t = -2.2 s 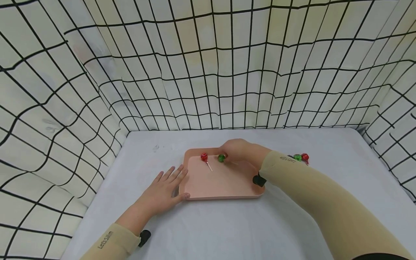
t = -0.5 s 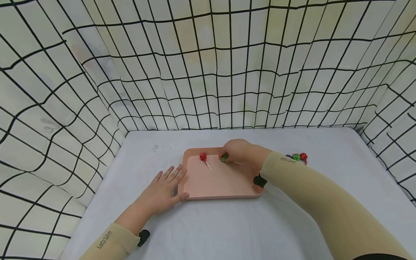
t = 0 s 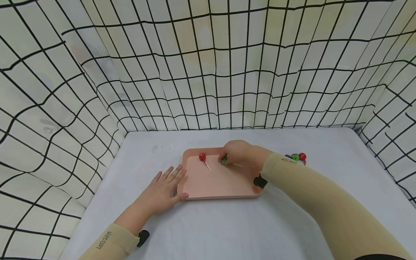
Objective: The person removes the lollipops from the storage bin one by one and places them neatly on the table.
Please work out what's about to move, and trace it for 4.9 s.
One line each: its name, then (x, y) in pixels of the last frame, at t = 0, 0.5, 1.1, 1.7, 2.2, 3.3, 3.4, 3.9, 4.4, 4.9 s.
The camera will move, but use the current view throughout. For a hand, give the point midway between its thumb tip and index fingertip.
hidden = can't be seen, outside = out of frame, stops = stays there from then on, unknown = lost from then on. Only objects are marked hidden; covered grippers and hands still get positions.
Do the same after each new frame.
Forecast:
green lollipop: (224, 161) (225, 161) (229, 154) (247, 148) (272, 146) (313, 154) (313, 154) (313, 156) stops
right hand: (215, 164) (214, 162) (218, 155) (236, 148) (259, 146) (299, 153) stops

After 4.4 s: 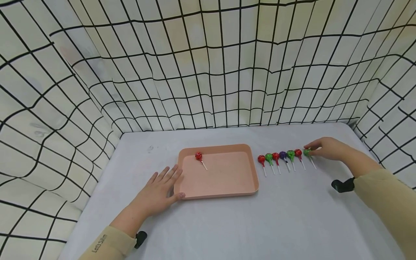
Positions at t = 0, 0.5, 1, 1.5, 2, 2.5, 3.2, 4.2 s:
right hand: (297, 151) (294, 152) (294, 150) (294, 148) (281, 145) (261, 143) (230, 145) (199, 155)

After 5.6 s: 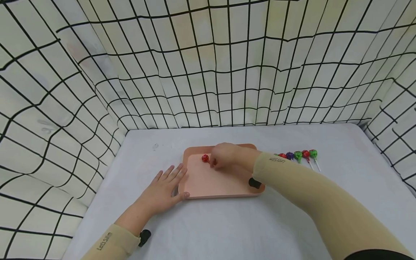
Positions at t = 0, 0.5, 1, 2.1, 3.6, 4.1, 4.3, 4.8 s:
red lollipop: (206, 159) (209, 163) (209, 162) (209, 162) (226, 149) (249, 142) (259, 142) (293, 146)
right hand: (205, 168) (209, 169) (203, 164) (198, 165) (214, 150) (238, 142) (247, 142) (281, 145)

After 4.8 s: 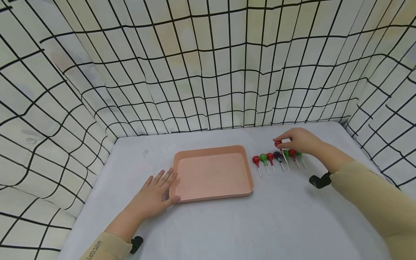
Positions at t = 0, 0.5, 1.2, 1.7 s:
red lollipop: (279, 145) (306, 145) (306, 151) (306, 151)
right hand: (267, 144) (294, 145) (294, 149) (296, 148)

